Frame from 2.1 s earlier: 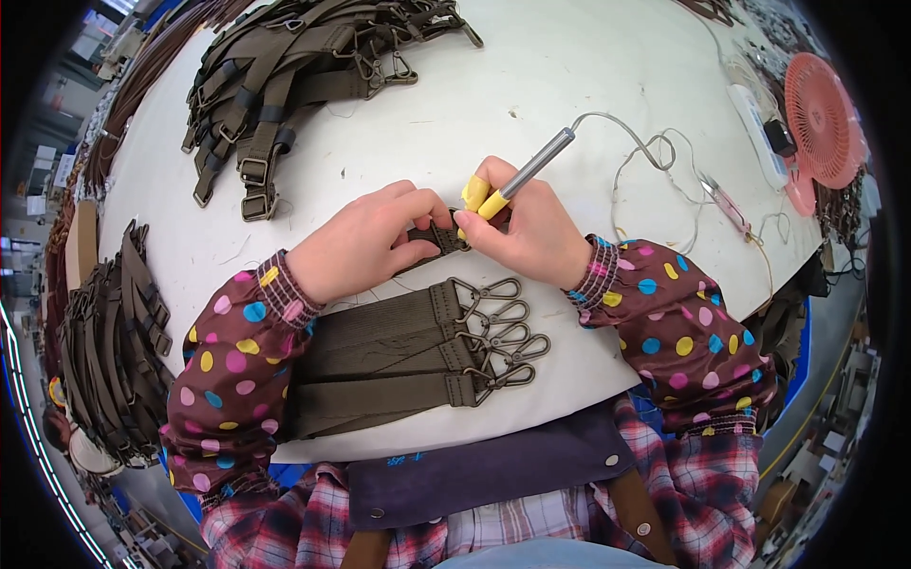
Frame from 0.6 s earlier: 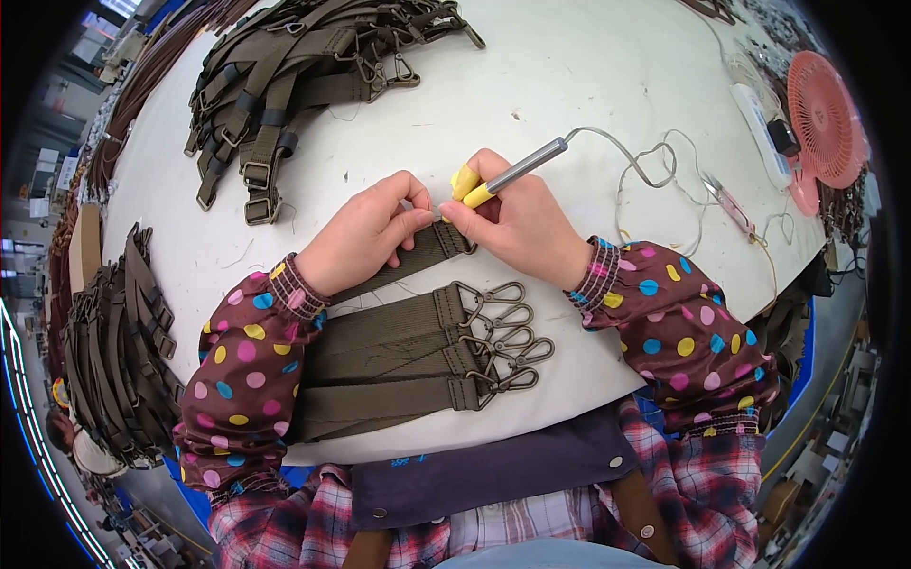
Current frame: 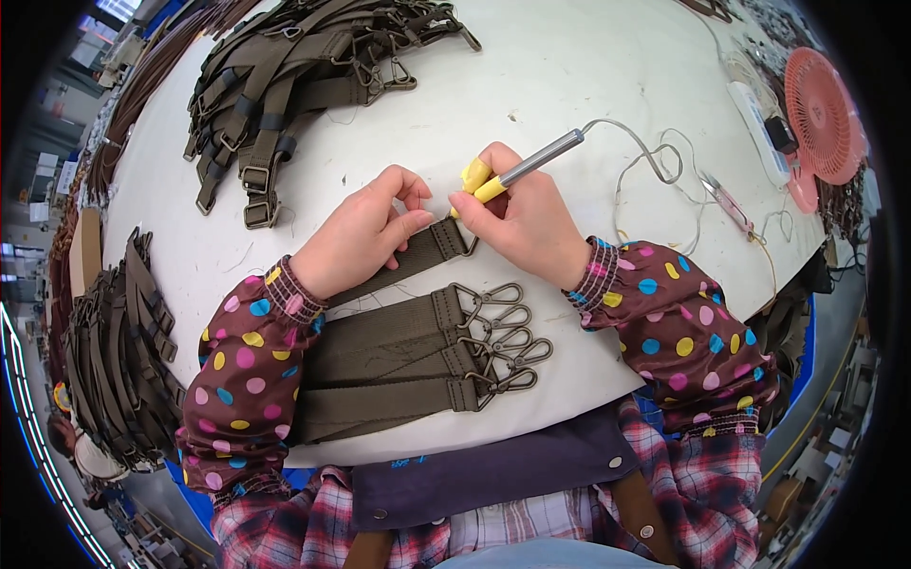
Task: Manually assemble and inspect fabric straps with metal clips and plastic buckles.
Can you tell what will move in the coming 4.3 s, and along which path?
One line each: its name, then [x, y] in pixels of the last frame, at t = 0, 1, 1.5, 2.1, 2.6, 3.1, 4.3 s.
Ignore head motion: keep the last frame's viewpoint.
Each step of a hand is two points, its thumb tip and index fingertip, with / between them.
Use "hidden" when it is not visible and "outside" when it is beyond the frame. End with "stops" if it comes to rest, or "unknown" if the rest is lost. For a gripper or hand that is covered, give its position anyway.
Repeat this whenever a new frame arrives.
yellow and silver heat pen: [518, 172] [514, 173] [510, 227] [511, 251] [534, 270] [547, 248] [500, 221]
olive strap with metal clip: [391, 267] [394, 269] [401, 251] [346, 289] [348, 330] [348, 330] hidden
olive strap with metal clip: hidden hidden hidden hidden [278, 55] [301, 72] [393, 253]
left hand: [426, 213]/[420, 209] [430, 215]/[420, 218] [436, 251]/[413, 217] [293, 303]/[289, 290] [284, 122]/[269, 97] [287, 111]/[272, 96] [420, 259]/[425, 226]
right hand: [451, 204]/[478, 188] [452, 205]/[477, 190] [494, 230]/[485, 212] [484, 263]/[483, 243] [494, 295]/[501, 266] [507, 257]/[518, 235] [476, 215]/[471, 196]

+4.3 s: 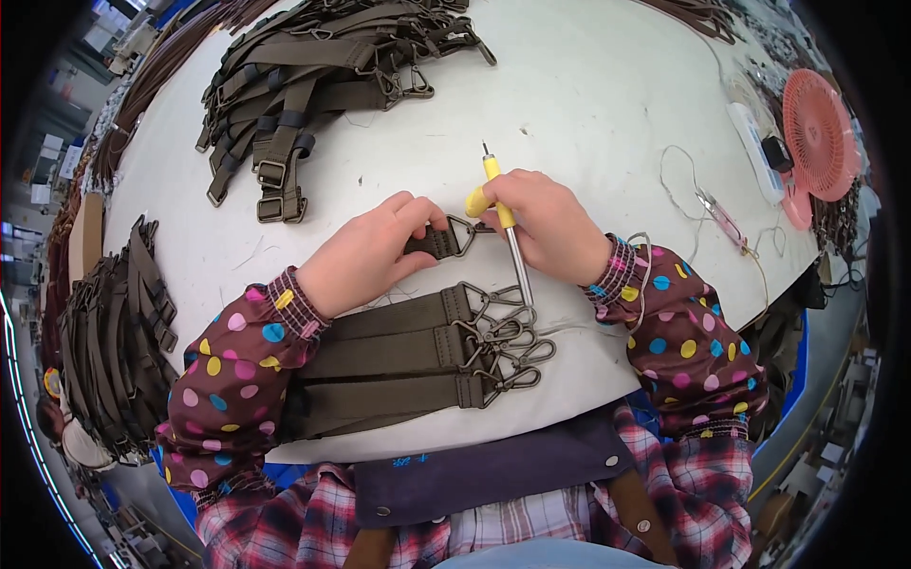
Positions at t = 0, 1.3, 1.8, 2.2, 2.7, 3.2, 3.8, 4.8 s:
yellow and silver heat pen: [508, 228] [519, 188] [520, 188] [523, 188] [520, 194] [516, 195] [522, 188] [518, 174]
olive strap with metal clip: [406, 253] [412, 245] [412, 244] [387, 260] stops
left hand: [430, 260]/[436, 230] [436, 247]/[425, 239] [432, 255]/[423, 243] [426, 248]/[438, 221] [443, 239]/[442, 222] [443, 238]/[440, 223] [441, 233]/[441, 221] [438, 209]/[430, 207]
right hand: [486, 222]/[482, 203] [459, 224]/[481, 215] [460, 224]/[482, 214] [461, 223]/[481, 213] [456, 231]/[480, 217] [449, 235]/[482, 216] [454, 224]/[482, 209] [455, 200]/[479, 190]

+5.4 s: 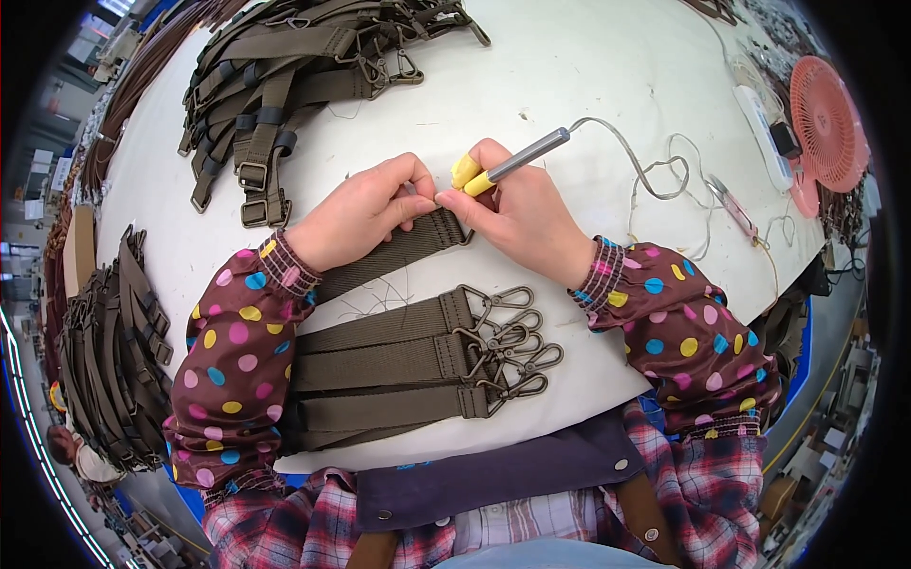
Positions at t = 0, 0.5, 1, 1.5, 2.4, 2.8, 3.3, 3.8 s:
yellow and silver heat pen: [510, 165] [507, 165] [501, 168] [506, 169] [511, 221] [514, 234] [519, 177] [511, 189]
left hand: [431, 204]/[422, 200] [418, 214]/[407, 206] [418, 208]/[407, 207] [409, 207]/[400, 203] [373, 264]/[371, 235] [389, 281]/[388, 260] [429, 266]/[415, 252] [426, 258]/[411, 251]
right hand: [445, 197]/[471, 182] [440, 198]/[465, 186] [436, 204]/[468, 190] [441, 201]/[463, 187] [481, 225]/[477, 200] [472, 223]/[469, 202] [462, 207]/[454, 209] [455, 231]/[471, 217]

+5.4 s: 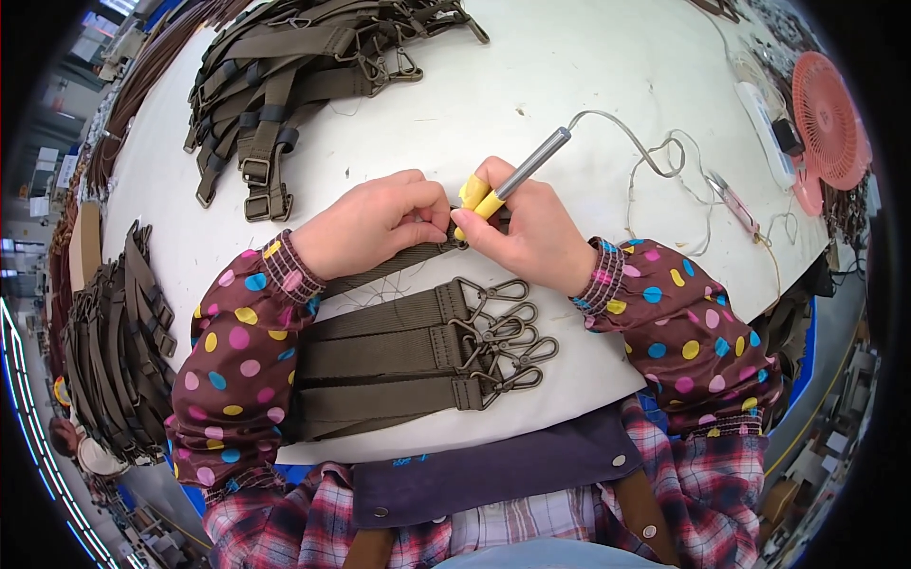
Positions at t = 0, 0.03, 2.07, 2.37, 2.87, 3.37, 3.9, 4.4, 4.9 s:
yellow and silver heat pen: [515, 181] [516, 181] [505, 170] [509, 168] [516, 162] [512, 164] [508, 166] [530, 208] [505, 219]
olive strap with metal clip: [377, 270] [378, 270] [379, 267] [378, 262] [391, 253] [391, 263] [389, 264] [390, 253] [393, 242]
left hand: [436, 237]/[436, 227] [437, 237]/[436, 227] [427, 211]/[421, 210] [419, 214]/[410, 202] [425, 224]/[421, 212] [428, 217]/[419, 211] [430, 215]/[418, 211] [414, 212]/[395, 197] [420, 249]/[403, 219]
right hand: [459, 217]/[474, 203] [459, 217]/[474, 203] [443, 202]/[470, 186] [446, 197]/[471, 183] [454, 188]/[479, 180] [451, 190]/[473, 182] [450, 193]/[474, 183] [478, 198]/[486, 180] [484, 228]/[479, 205]

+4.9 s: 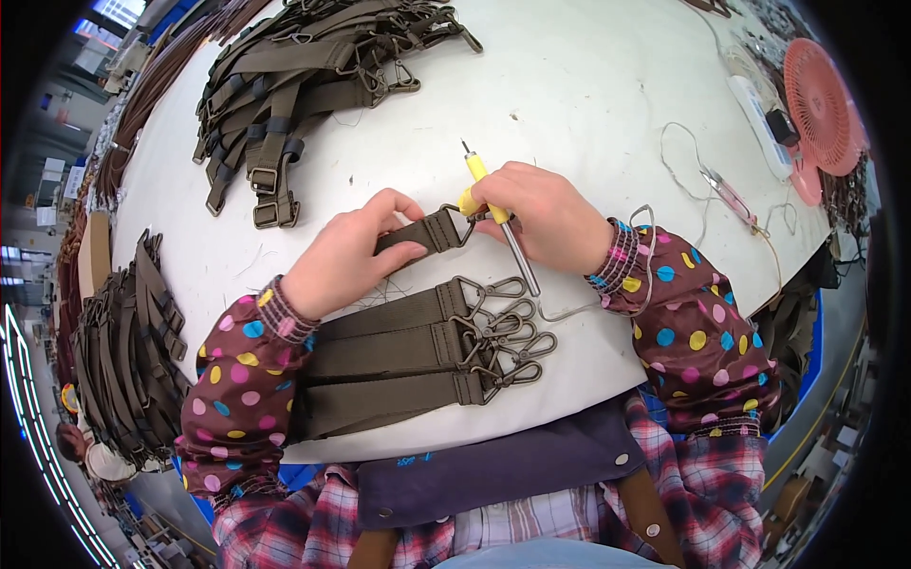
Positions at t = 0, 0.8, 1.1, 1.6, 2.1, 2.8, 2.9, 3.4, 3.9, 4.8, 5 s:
yellow and silver heat pen: [503, 220] [533, 279] [556, 268] [603, 227] [617, 197] [605, 198] [604, 207] [596, 220] [602, 226] [613, 195] [613, 183]
olive strap with metal clip: [396, 245] [371, 311] hidden hidden hidden hidden hidden hidden hidden hidden hidden
small bundle of olive straps with clips: [399, 358] [379, 359] [368, 308] [308, 311] [106, 351] [114, 341] [112, 349] hidden hidden hidden hidden
loose thread scraps: hidden [382, 262] [382, 262] [382, 262] [382, 262] [382, 262] [382, 262] [382, 262] [403, 248] hidden hidden
left hand: [421, 251]/[405, 223] [387, 402]/[386, 304] [368, 322]/[374, 273] [321, 327]/[312, 289] [104, 357]/[98, 313] [119, 339]/[86, 322] [120, 341]/[84, 326] [230, 275]/[207, 250] [369, 276]/[340, 228] [322, 464]/[302, 445] [327, 445]/[313, 435]
right hand: [483, 229]/[477, 207] [498, 290]/[502, 265] [512, 274]/[518, 249] [556, 220]/[561, 205] [578, 180]/[585, 174] [572, 186]/[577, 182] [568, 192]/[574, 187] [561, 208]/[564, 197] [561, 214]/[566, 199] [577, 183]/[579, 172] [580, 171]/[579, 159]

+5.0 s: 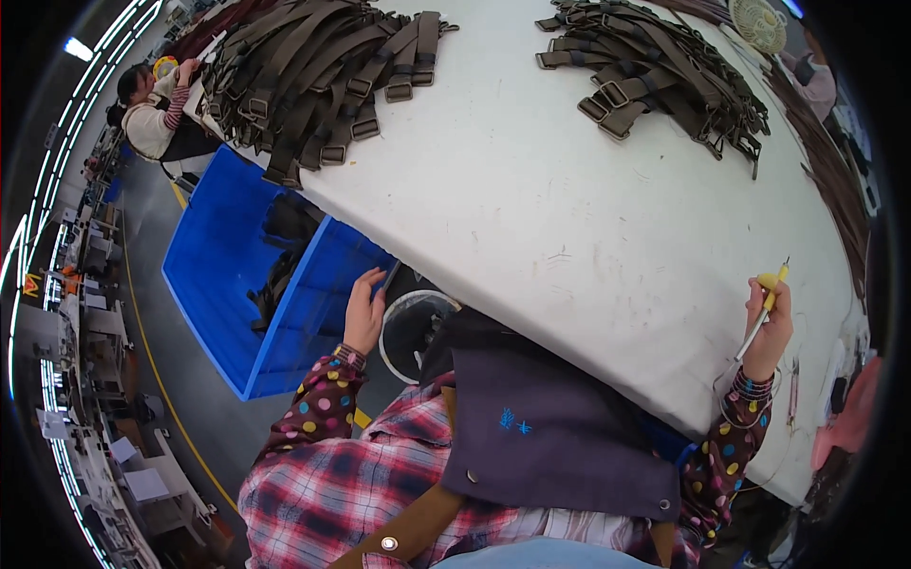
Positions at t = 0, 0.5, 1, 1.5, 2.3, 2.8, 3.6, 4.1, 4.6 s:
yellow and silver heat pen: [764, 310] [789, 315] [787, 316] [773, 303] [761, 309] [756, 310] [754, 306] [757, 302] [765, 299]
large heap of olive straps: [658, 71] [658, 71] [658, 71] [658, 71] [658, 71] [671, 78] [679, 85] [690, 97] [690, 97]
olive strap with metal clip: hidden hidden hidden hidden [645, 64] [648, 76] [640, 101] [648, 128] [667, 184]
round white-rimmed waste bucket: [421, 337] [421, 337] [413, 313] [406, 310] hidden hidden hidden hidden hidden
left hand: [384, 292]/[383, 273] [439, 391]/[433, 384] [426, 350]/[428, 356] [337, 229]/[330, 225] [580, 88]/[608, 47] [627, 61]/[661, 38] [638, 101]/[667, 87] [653, 151]/[676, 107] [683, 231]/[698, 184]
right hand: [756, 287]/[760, 282] [783, 290]/[785, 283] [780, 290]/[784, 283] [770, 274]/[765, 264] [749, 287]/[755, 279] [746, 289]/[751, 282] [744, 287]/[751, 282] [747, 283]/[754, 274] [755, 276]/[764, 267]

